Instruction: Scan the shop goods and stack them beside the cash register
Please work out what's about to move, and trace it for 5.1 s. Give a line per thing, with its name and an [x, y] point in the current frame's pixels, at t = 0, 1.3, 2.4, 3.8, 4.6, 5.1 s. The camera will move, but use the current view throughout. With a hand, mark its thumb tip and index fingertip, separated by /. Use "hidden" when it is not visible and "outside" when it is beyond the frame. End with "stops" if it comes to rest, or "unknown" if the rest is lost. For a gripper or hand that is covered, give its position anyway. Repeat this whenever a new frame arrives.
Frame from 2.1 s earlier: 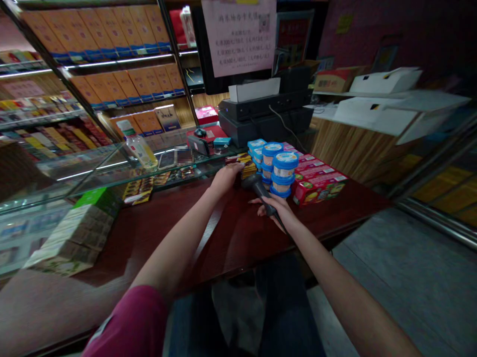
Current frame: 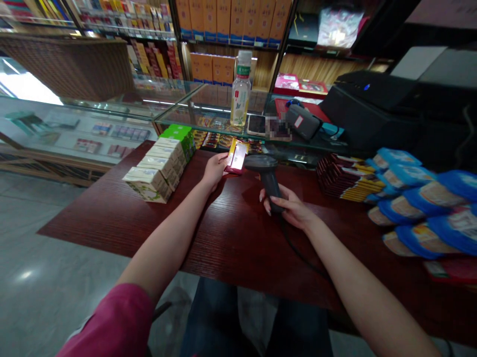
black handheld barcode scanner: [268, 176] [416, 255] [288, 216] [306, 183] [301, 189] [289, 197]
yellow and dark red flat packet: [237, 157] [370, 173] [350, 164] stops
cream and green drink carton: [147, 185] [147, 185] hidden [243, 165] [260, 185] [244, 164]
left hand: [231, 159]/[233, 154] [357, 184]/[369, 181] [172, 189]/[167, 152] [250, 179]/[235, 161] [259, 191]/[257, 175] [245, 162]/[241, 162]
right hand: [270, 199]/[265, 189] [420, 276]/[397, 254] [292, 233]/[287, 222] [305, 205]/[300, 191] [304, 214]/[294, 200] [298, 228]/[284, 210]

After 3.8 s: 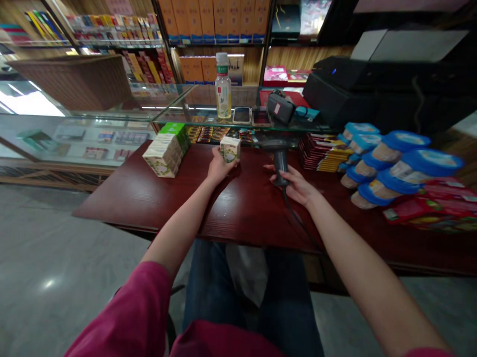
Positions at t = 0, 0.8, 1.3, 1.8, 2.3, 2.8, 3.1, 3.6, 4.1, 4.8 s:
black handheld barcode scanner: [279, 156] [274, 160] [263, 167] [268, 162] [294, 159] [362, 198] [365, 205] [378, 204] [286, 168] [264, 171]
cream and green drink carton: [230, 150] [243, 163] [229, 149] [228, 149] [228, 149] [315, 174] [340, 165] stops
cream and green drink carton: [160, 162] [160, 162] [160, 162] [160, 162] [160, 162] [160, 162] [160, 162] [160, 162] [160, 162] [199, 163]
left hand: [238, 162]/[224, 148] [243, 168]/[243, 157] [231, 147]/[229, 148] [227, 152]/[224, 143] [228, 156]/[222, 147] [305, 179]/[304, 168] [328, 174]/[327, 166] [325, 175]/[322, 168] [216, 167]/[216, 158] [204, 169]/[188, 161]
right hand: [278, 173]/[276, 164] [276, 178]/[271, 171] [270, 187]/[261, 178] [272, 184]/[266, 175] [287, 180]/[287, 171] [351, 224]/[363, 198] [358, 232]/[364, 205] [368, 231]/[376, 206] [282, 190]/[281, 183] [271, 187]/[263, 180]

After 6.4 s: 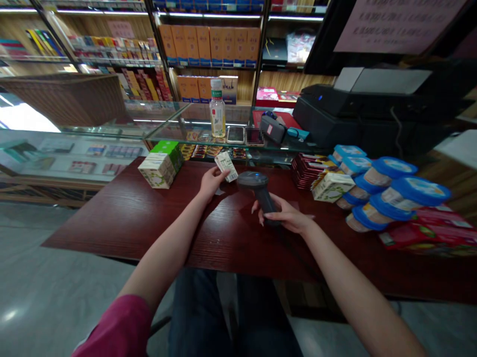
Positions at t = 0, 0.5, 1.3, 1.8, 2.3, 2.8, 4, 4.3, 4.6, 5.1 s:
black handheld barcode scanner: [260, 190] [258, 192] [286, 180] [356, 213] [385, 218] [332, 211] [258, 180] [257, 179] [255, 180] [249, 186]
cream and green drink carton: [226, 167] [228, 166] [231, 171] [273, 183] [318, 186] [310, 185] stops
cream and green drink carton: [155, 173] [155, 173] [155, 173] [155, 173] [155, 173] [155, 173] [219, 166] [225, 174] [230, 175] [217, 165]
left hand: [230, 169]/[228, 168] [231, 170]/[229, 168] [226, 179]/[224, 162] [264, 190]/[263, 179] [302, 191]/[300, 186] [262, 188]/[261, 180] [229, 173]/[212, 160] [222, 182]/[223, 175] [229, 186]/[230, 173] [219, 163]/[218, 167]
right hand: [264, 217]/[256, 201] [262, 217]/[255, 204] [283, 200]/[280, 193] [342, 237]/[347, 219] [356, 236]/[370, 221] [321, 232]/[321, 218] [253, 196]/[254, 192] [253, 193]/[253, 190] [261, 186]/[253, 189] [251, 197]/[249, 200]

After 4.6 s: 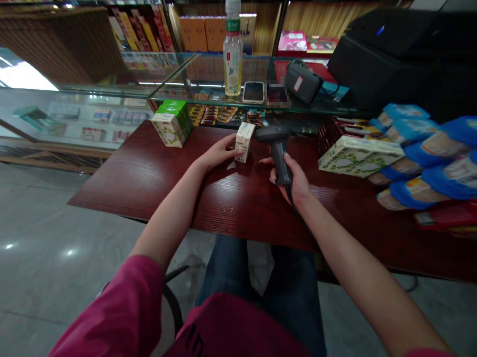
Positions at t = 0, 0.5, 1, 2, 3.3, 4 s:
black handheld barcode scanner: [277, 146] [268, 153] [272, 151] [376, 172] [363, 174] [246, 149]
cream and green drink carton: [244, 142] [230, 130] [234, 133] [267, 153] [377, 170] [377, 170]
left hand: [244, 154]/[245, 139] [232, 127]/[231, 132] [237, 135]/[236, 130] [261, 161]/[260, 149] [294, 171]/[299, 161] [179, 137]/[160, 130]
right hand: [283, 153]/[272, 157] [271, 165]/[267, 169] [275, 162]/[269, 166] [348, 187]/[385, 172] [341, 193]/[373, 176] [248, 169]/[250, 147]

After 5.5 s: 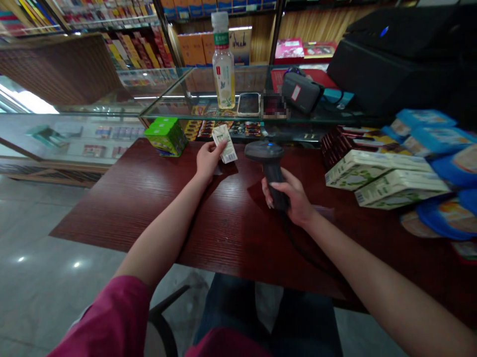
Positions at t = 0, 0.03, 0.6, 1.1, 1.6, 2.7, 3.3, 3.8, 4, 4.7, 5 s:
black handheld barcode scanner: [271, 164] [268, 166] [259, 172] [267, 165] [289, 157] outside [327, 195] [246, 176] [240, 174] [267, 172] [255, 180]
cream and green drink carton: [224, 144] [223, 143] [226, 140] [229, 146] [234, 147] [360, 186] stops
bright green small box: [164, 139] [164, 139] [164, 139] [164, 139] [164, 139] [164, 139] [164, 139] [160, 139] [167, 141] [201, 161] [196, 159]
left hand: [227, 140]/[224, 144] [225, 138]/[222, 144] [227, 137]/[223, 141] [235, 145]/[230, 139] [233, 155]/[231, 141] [339, 192]/[341, 184] [287, 177]/[285, 164] [174, 149]/[143, 135] [178, 150]/[159, 138] [205, 170]/[200, 157] [195, 167]/[196, 150]
right hand: [269, 182]/[270, 176] [268, 184]/[268, 178] [254, 188]/[262, 184] [262, 181]/[269, 180] [281, 170]/[287, 170] [456, 252]/[453, 242] unknown

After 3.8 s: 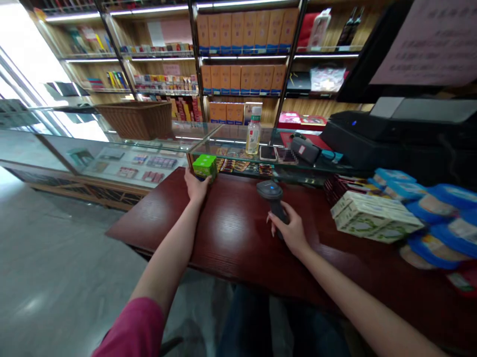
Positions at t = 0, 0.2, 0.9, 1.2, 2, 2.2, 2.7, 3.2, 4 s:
black handheld barcode scanner: [274, 200] [269, 199] [290, 199] [281, 203] [281, 205] [295, 201] [380, 254] [401, 251] [364, 245]
bright green small box: [203, 169] [208, 171] [236, 187] [230, 186] [233, 187] [237, 189] [296, 205] [324, 185] [322, 179]
left hand: [210, 177]/[191, 165] [213, 178]/[201, 168] [238, 194]/[233, 185] [228, 192]/[229, 179] [231, 184]/[228, 181] [234, 194]/[231, 184] [291, 211]/[282, 198] [313, 190]/[309, 182] [256, 184]/[253, 178]
right hand: [269, 213]/[273, 205] [265, 211]/[268, 208] [285, 204]/[285, 213] [276, 211]/[277, 212] [274, 214]/[279, 212] [287, 211]/[290, 207] [367, 266]/[367, 261] [393, 264]/[383, 255] [360, 256]/[353, 256]

